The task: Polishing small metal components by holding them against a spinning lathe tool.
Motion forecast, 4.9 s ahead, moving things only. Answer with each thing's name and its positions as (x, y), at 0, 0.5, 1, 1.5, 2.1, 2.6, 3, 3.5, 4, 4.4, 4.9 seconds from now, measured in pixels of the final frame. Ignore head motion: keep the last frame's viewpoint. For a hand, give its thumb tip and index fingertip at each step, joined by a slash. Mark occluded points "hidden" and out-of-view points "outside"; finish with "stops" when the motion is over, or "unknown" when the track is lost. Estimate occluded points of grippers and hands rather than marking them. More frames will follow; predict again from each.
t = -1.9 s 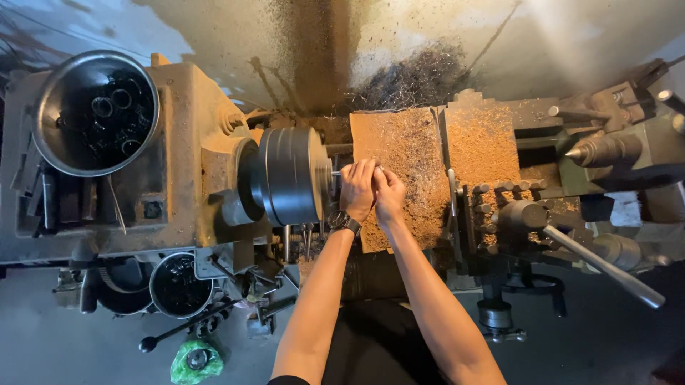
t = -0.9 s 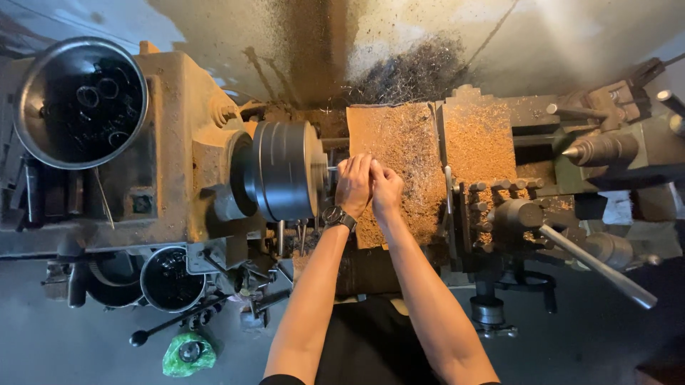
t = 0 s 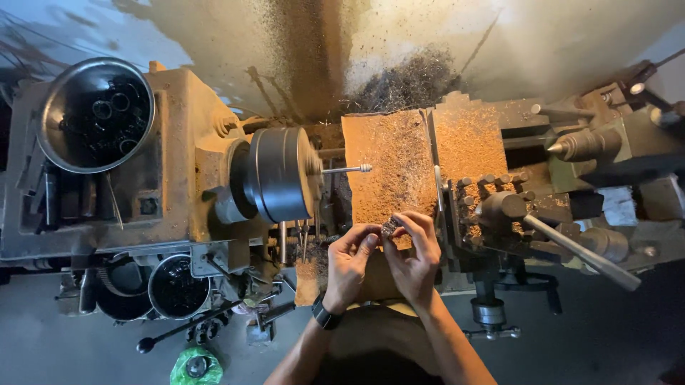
small shiny metal ring: (389, 228) (329, 222) (19, 122) hidden hidden hidden hidden hidden hidden hidden hidden
small shiny metal ring: hidden hidden hidden hidden hidden (288, 289) (366, 246) (393, 182) (367, 164) stops
left hand: (374, 238)/(381, 229) (324, 239)/(328, 227) (38, 124)/(20, 119) (143, 313)/(148, 314) (190, 266)/(189, 268) (288, 297)/(273, 280) (363, 258)/(350, 229) (379, 201)/(365, 176) (362, 168)/(363, 154) stops
right hand: (387, 235)/(396, 214) (356, 256)/(363, 226) (307, 280)/(303, 261) (217, 333)/(207, 320) (252, 315)/(247, 302) (305, 262)/(300, 252) (394, 245)/(389, 233) (396, 185)/(392, 181) (366, 167)/(362, 169) stops

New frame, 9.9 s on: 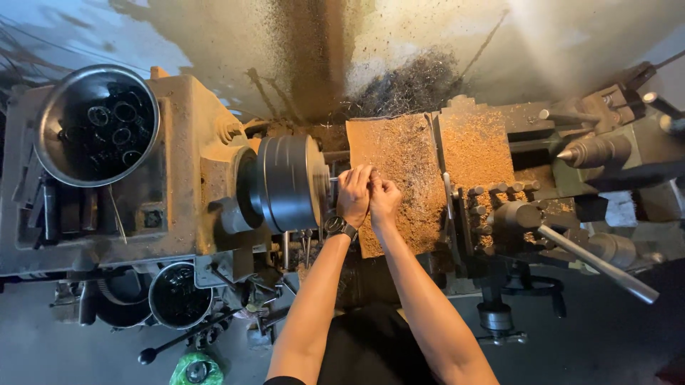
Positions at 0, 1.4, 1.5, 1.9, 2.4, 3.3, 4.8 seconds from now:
small shiny metal ring: (374, 172) (376, 172) (375, 172) (402, 180) (386, 208) (374, 176) (374, 173)
left hand: (369, 175)/(370, 163) (372, 177)/(371, 165) (371, 178)/(371, 165) (383, 221)/(382, 202) (369, 211)/(384, 214) (374, 189)/(367, 167) (371, 176)/(370, 166)
right hand: (375, 173)/(371, 180) (378, 174)/(372, 171) (376, 173)/(371, 173) (399, 176)/(398, 176) (382, 215)/(389, 197) (380, 178)/(377, 172) (375, 176)/(370, 177)

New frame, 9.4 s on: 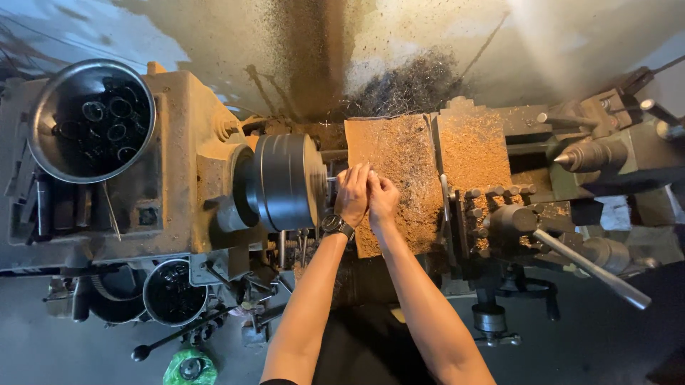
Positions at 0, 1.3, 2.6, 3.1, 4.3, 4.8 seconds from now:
small shiny metal ring: (371, 170) (372, 170) (373, 169) (374, 169) (380, 245) (52, 126)
left hand: (368, 177)/(368, 163) (369, 175)/(369, 164) (370, 175)/(370, 165) (371, 175)/(371, 166) (373, 257)/(374, 248) (68, 134)/(57, 135)
right hand: (373, 173)/(367, 176) (373, 173)/(368, 173) (374, 173)/(369, 171) (377, 172)/(369, 174) (391, 266)/(403, 232) (375, 287)/(373, 273)

